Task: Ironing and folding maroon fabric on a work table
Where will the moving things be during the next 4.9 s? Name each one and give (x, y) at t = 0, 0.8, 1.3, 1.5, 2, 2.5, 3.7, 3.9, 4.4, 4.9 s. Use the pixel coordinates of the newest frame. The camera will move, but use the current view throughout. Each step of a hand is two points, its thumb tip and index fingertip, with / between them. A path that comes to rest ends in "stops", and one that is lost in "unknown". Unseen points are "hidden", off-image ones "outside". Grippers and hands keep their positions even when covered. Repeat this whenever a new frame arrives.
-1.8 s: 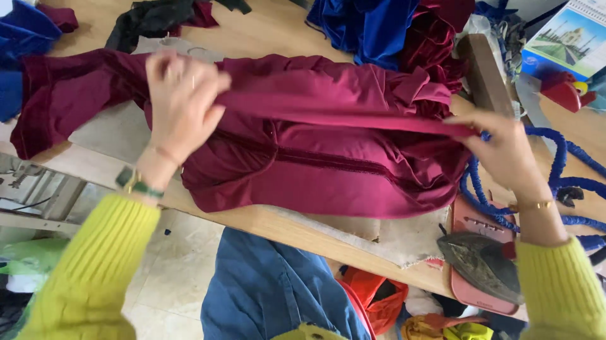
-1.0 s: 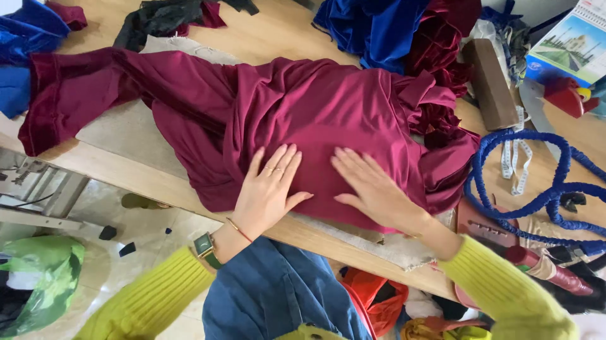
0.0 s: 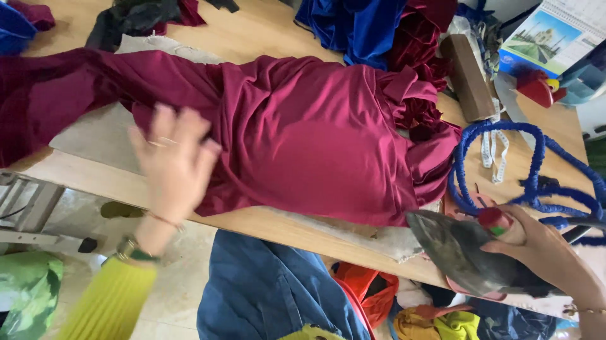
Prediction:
steam iron with red handle and blue hose: (483, 253) (303, 157) (309, 163) (296, 158) (348, 165) (304, 143) (348, 162) (390, 192) (501, 258) (502, 257)
left hand: (210, 146)/(205, 128) (133, 125)/(100, 105) (136, 125)/(105, 106) (135, 126)/(106, 106) (135, 127)/(106, 106) (136, 126)/(108, 105) (137, 127)/(109, 106) (136, 127)/(109, 106) (150, 136)/(129, 116) (287, 195)/(288, 198)
right hand: (483, 242)/(492, 211) (320, 146)/(345, 135) (341, 161)/(364, 142) (301, 140)/(328, 127) (362, 161)/(387, 150) (291, 137)/(316, 116) (345, 159)/(369, 141) (388, 184)/(401, 164) (498, 233)/(505, 225) (499, 237)/(508, 232)

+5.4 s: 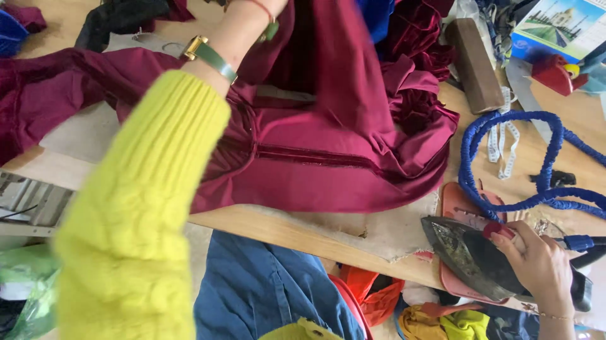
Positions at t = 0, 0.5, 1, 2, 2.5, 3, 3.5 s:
maroon velvet garment: (265, 127) (260, 118) (257, 122) (230, 119) (254, 159) (249, 146) (242, 152)
steam iron with red handle and blue hose: (494, 257) (496, 259) (512, 288) stops
left hand: (312, 45)/(310, 55) (338, 124)/(327, 119) (189, 47)/(189, 42) (142, 165)/(140, 160) (45, 82)/(49, 84) (204, 136)/(197, 123) (167, 149)/(164, 149)
right hand: (496, 239)/(508, 230) (495, 236)/(512, 216) (399, 205)/(404, 175) (387, 108)/(380, 110) (517, 95)/(516, 79) (396, 159)/(395, 145) (386, 184)/(384, 182)

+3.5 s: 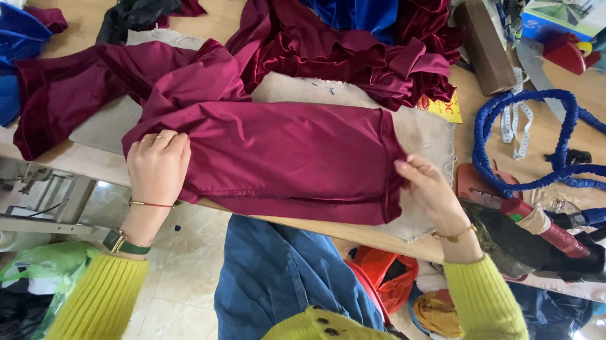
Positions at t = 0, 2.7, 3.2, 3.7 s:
maroon velvet garment: (256, 142) (291, 128) (290, 132) (282, 116)
left hand: (186, 139)/(184, 139) (278, 125)/(275, 113) (234, 102)/(235, 99) (169, 40)/(163, 75)

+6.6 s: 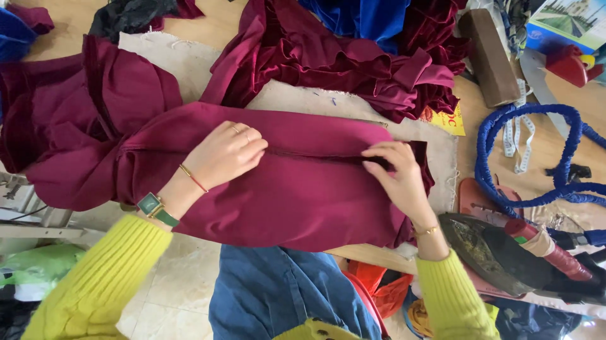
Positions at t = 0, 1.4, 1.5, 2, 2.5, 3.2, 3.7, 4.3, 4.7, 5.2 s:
maroon velvet garment: (256, 179) (274, 168) (279, 168) (264, 167) (246, 156) (261, 158) (261, 158) (210, 149) (218, 149) (221, 157)
left hand: (263, 151)/(263, 148) (271, 157)/(272, 138) (280, 182)/(280, 146) (263, 158)/(249, 121) (320, 193)/(319, 151) (280, 181)/(252, 141) (255, 162)/(237, 130) (264, 174)/(251, 146) (278, 190)/(266, 157) (295, 126)/(285, 88)
right hand: (366, 163)/(364, 153) (361, 183)/(359, 149) (363, 184)/(360, 153) (390, 203)/(397, 173) (401, 251)/(394, 243) (340, 185)/(340, 149) (340, 101)/(338, 80) (298, 64)/(300, 62) (306, 66)/(305, 59) (369, 51)/(367, 56)

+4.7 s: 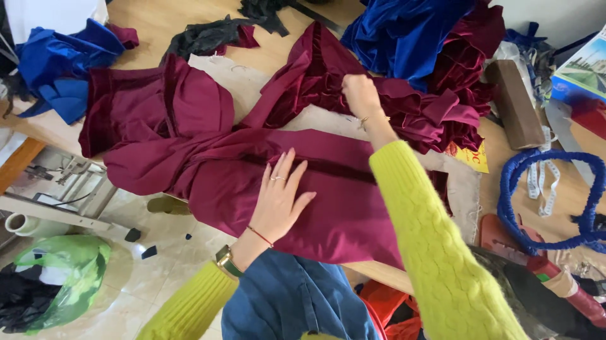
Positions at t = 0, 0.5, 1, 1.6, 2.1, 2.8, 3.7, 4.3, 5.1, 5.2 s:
maroon velvet garment: (256, 156) (270, 155) (310, 166) (307, 162) (316, 157) (306, 144) (290, 147) stops
steam iron with red handle and blue hose: (544, 295) (544, 295) (544, 295) (544, 295) (544, 295) (544, 295) (545, 292) (427, 200) (370, 160) (391, 168)
left hand: (314, 192)/(307, 162) (337, 137)/(335, 102) (373, 90)/(372, 94) (329, 106)/(313, 99) (296, 212)/(285, 198) (334, 196)/(319, 159) (339, 195)/(328, 160) (251, 133)/(242, 126) stops
right hand: (344, 91)/(344, 85) (410, 79)/(407, 84) (518, 89)/(507, 98) (512, 117)/(503, 116) (480, 227)/(459, 213) (385, 210)/(387, 173) (544, 285)/(559, 276) (427, 186)/(437, 154) (349, 150)/(371, 134) (375, 158)/(395, 141)

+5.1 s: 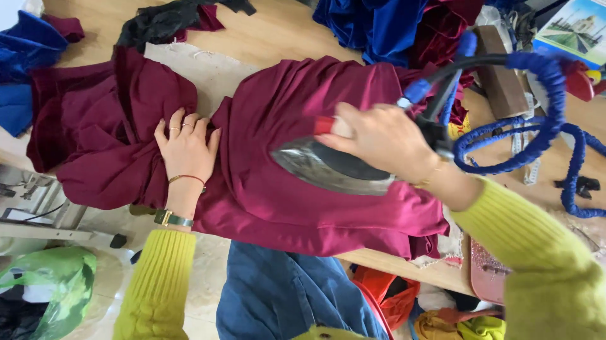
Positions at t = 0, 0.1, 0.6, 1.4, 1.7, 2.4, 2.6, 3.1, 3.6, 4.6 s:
maroon velvet garment: (256, 151) (256, 151) (256, 151) (256, 151) (256, 151) (256, 151) (256, 151) (256, 151) (256, 151) (283, 146)
steam iron with red handle and blue hose: (341, 162) (366, 168) (379, 177) (365, 162) (400, 173) (339, 144) (337, 143) (365, 174) (515, 254) (532, 266)
left hand: (218, 131)/(207, 121) (218, 131)/(206, 121) (220, 130)/(208, 120) (208, 125)/(206, 121) (211, 126)/(209, 121) (212, 127)/(206, 121) (213, 127)/(207, 122) (212, 127)/(206, 122) (217, 129)/(212, 119) (349, 203)/(345, 206)
right hand: (324, 143)/(347, 122) (353, 148)/(373, 128) (373, 160)/(380, 131) (349, 156)/(368, 132) (403, 160)/(423, 141) (297, 138)/(325, 119) (297, 140)/(326, 120) (354, 168)/(364, 138) (531, 244)/(532, 216) (525, 253)/(546, 238)

